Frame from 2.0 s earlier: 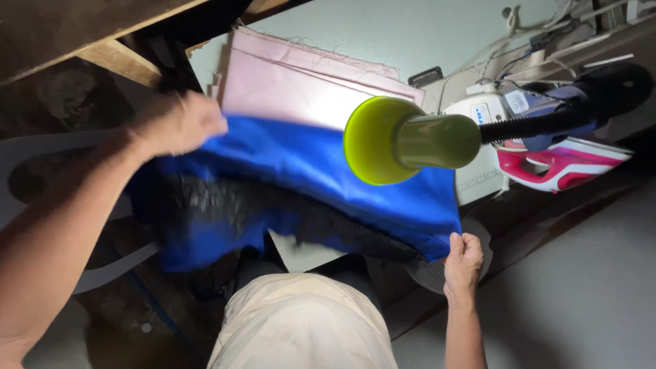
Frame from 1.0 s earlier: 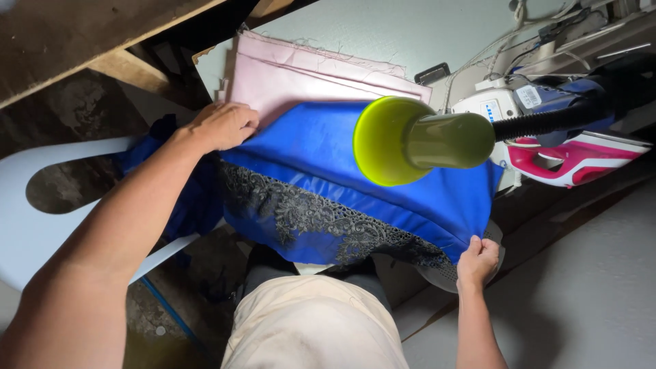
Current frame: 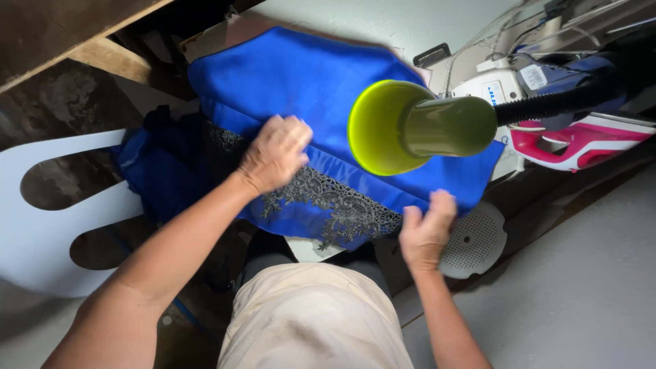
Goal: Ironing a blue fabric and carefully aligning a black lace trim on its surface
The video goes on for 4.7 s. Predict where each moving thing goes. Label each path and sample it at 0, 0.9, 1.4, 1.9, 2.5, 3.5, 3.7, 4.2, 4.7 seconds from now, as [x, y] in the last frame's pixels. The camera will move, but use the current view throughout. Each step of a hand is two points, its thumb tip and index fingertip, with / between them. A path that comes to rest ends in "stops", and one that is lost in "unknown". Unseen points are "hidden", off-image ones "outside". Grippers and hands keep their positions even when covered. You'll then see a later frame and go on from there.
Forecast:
blue satin garment with black lace trim: [318, 144] [322, 144] [333, 159] [324, 144] [315, 136] [319, 139] stops
pink and white clothes iron: [576, 144] [576, 144] [586, 162] [386, 198] [327, 168] [313, 156] [333, 170] [390, 193] [322, 169]
left hand: [309, 156]/[310, 128] [361, 205]/[352, 171] [308, 169]/[300, 160] [261, 124]/[205, 114] [251, 119]/[219, 115] [254, 120]/[203, 110] [272, 124]/[246, 109] [320, 141]/[286, 115] [199, 147]/[198, 123]
right hand: [412, 207]/[433, 193] [536, 174]/[593, 180] [584, 176]/[577, 182] [380, 200]/[377, 171] [317, 173]/[316, 143] [294, 160]/[295, 130] [314, 171]/[313, 139] [383, 199]/[378, 170] [304, 171]/[299, 141]

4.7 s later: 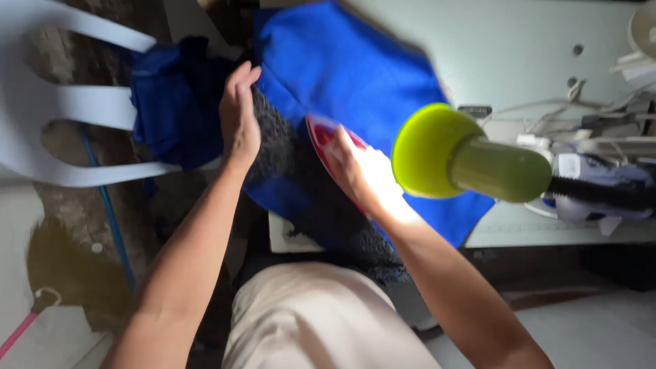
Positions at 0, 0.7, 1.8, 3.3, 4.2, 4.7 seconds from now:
blue satin garment with black lace trim: [354, 133] [354, 133] [349, 149] [361, 174] stops
pink and white clothes iron: [345, 162] [393, 211] [440, 280] [350, 182] [355, 189] [399, 245]
left hand: [245, 84]/[252, 63] [334, 135]/[308, 99] [379, 183]/[377, 146] [271, 93]/[254, 95] [272, 92]/[253, 81] [353, 180]/[344, 138]
right hand: [329, 156]/[336, 127] [379, 211]/[386, 184] [441, 272]/[453, 249] [332, 180]/[341, 151] [337, 183]/[348, 158] [395, 240]/[403, 217]

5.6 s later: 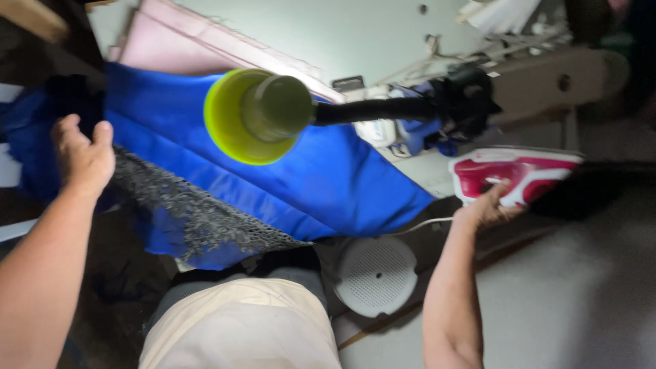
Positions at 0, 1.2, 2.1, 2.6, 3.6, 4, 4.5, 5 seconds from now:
blue satin garment with black lace trim: [251, 174] [184, 158] [272, 203] [240, 177] [245, 156] [248, 156] [260, 162] [254, 165]
right hand: [510, 182]/[527, 209] [324, 200]/[331, 200] [431, 292]/[431, 298] [440, 289]/[438, 289] [242, 216]/[269, 184] [274, 232]/[299, 204] [260, 237]/[280, 204] [477, 184]/[515, 203]

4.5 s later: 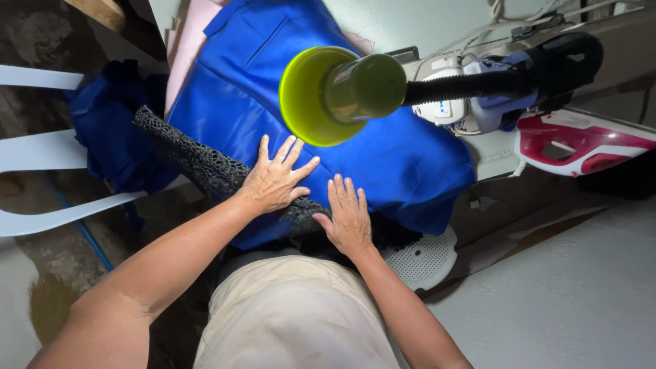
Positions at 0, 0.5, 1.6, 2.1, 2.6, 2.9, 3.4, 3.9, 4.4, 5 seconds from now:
blue satin garment with black lace trim: [313, 138] [307, 142] [299, 131] [295, 125] [291, 118] [288, 120] [286, 121] [286, 122] [300, 128] [308, 138]
pink and white clothes iron: [579, 144] [579, 144] [305, 164] [299, 156] [291, 145] [287, 144] [288, 146] [289, 147] [310, 178] [315, 189]
left hand: [311, 189]/[320, 154] [308, 190]/[314, 158] [221, 73]/[195, 50] [220, 65]/[210, 67] [218, 64]/[209, 65] [216, 75]/[215, 61] [193, 84]/[196, 70] [197, 75]/[199, 73] [249, 126]/[253, 134] [276, 162]/[269, 169]
right hand: [313, 213]/[332, 180] [541, 158]/[585, 177] [280, 156]/[285, 130] [274, 151]/[281, 124] [263, 139]/[271, 110] [259, 137]/[269, 109] [260, 139]/[271, 110] [262, 140]/[273, 112] [292, 171]/[300, 144] [288, 169]/[299, 150]

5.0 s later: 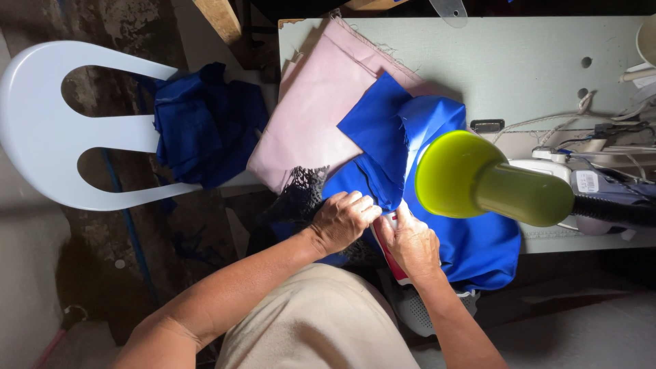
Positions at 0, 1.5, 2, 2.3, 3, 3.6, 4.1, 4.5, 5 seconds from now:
blue satin garment with black lace trim: [405, 195] [379, 171] [383, 171] [385, 166] [378, 176] stops
pink and white clothes iron: [400, 241] [376, 185] [357, 161] [352, 150] [341, 149] [382, 197] [379, 196] [401, 230] [412, 257]
left hand: [375, 212]/[368, 217] [323, 105]/[315, 99] [318, 101]/[313, 97] [314, 100]/[307, 96] [304, 93]/[300, 85] [341, 141]/[327, 109] [353, 144]/[344, 117] [362, 159]/[346, 121] [360, 165]/[345, 121]
right hand: [382, 219]/[393, 203] [359, 176]/[372, 153] [336, 148]/[348, 125] [329, 139]/[341, 117] [318, 129]/[331, 110] [365, 190]/[378, 169] [356, 178]/[369, 155] [385, 221]/[397, 200] [394, 238]/[406, 217]

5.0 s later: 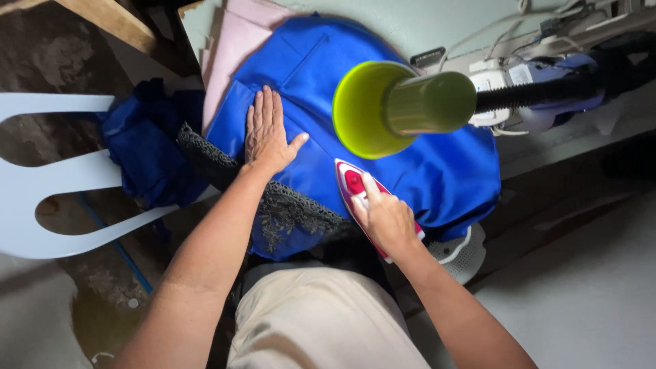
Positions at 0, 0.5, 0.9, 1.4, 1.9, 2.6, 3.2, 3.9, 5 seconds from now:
pink and white clothes iron: [373, 207] [387, 218] [548, 245] [590, 133] [574, 136] [570, 141] stops
left hand: [306, 132]/[276, 90] [306, 133]/[275, 89] [305, 135]/[280, 95] [267, 189]/[238, 172] [260, 214]/[243, 213] [259, 208]/[250, 218] [288, 145]/[280, 155] [278, 134]/[278, 133] [233, 78]/[227, 74]
right hand: [352, 194]/[361, 170] [368, 208]/[375, 184] [534, 249]/[575, 247] [584, 138]/[619, 162] [563, 152]/[588, 172] [334, 235]/[356, 229] [327, 241]/[360, 228] [392, 209]/[386, 215] [396, 190]/[398, 195]

